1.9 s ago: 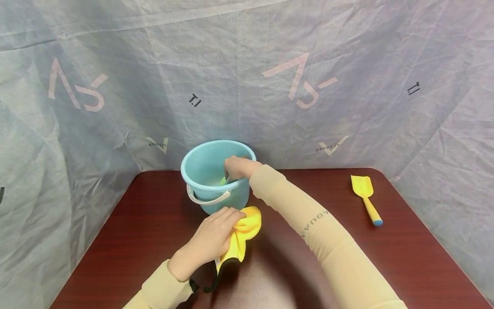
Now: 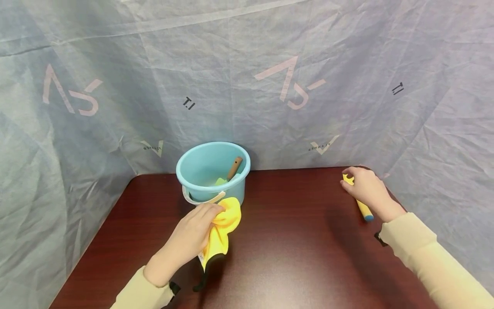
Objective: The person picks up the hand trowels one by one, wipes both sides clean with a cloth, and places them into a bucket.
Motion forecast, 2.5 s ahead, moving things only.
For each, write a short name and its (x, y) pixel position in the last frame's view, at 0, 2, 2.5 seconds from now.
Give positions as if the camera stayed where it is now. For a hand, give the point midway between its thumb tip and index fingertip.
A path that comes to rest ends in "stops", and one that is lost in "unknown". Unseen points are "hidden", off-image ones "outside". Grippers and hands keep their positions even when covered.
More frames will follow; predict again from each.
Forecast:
yellow and black cloth: (218, 233) (214, 230) (210, 222)
yellow trowel: (358, 197) hidden (355, 181)
left hand: (219, 216) (215, 214) (211, 206)

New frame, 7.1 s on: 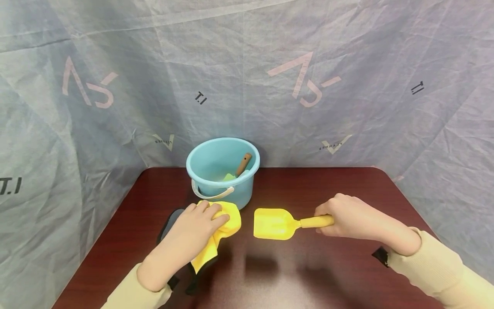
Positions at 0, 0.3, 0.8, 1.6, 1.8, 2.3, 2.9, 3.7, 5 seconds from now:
yellow and black cloth: (205, 233) (209, 223) (239, 221) (247, 228) (245, 227) (234, 227) (223, 226) (201, 224) (245, 207)
left hand: (219, 223) (216, 210) (253, 209) (273, 228) (269, 228) (257, 229) (242, 225) (214, 217) (262, 204)
right hand: (325, 231) (324, 229) (319, 228) (313, 228) (314, 228) (320, 229) (325, 229) (327, 229) (315, 225)

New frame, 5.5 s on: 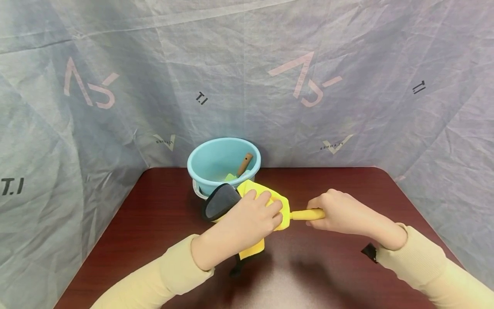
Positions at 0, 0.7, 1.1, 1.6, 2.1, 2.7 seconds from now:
yellow and black cloth: (249, 215) (246, 218) (240, 219) (228, 218) (220, 217) (214, 221)
left hand: (272, 215) (268, 219) (261, 221) (249, 217) (237, 215) (232, 216)

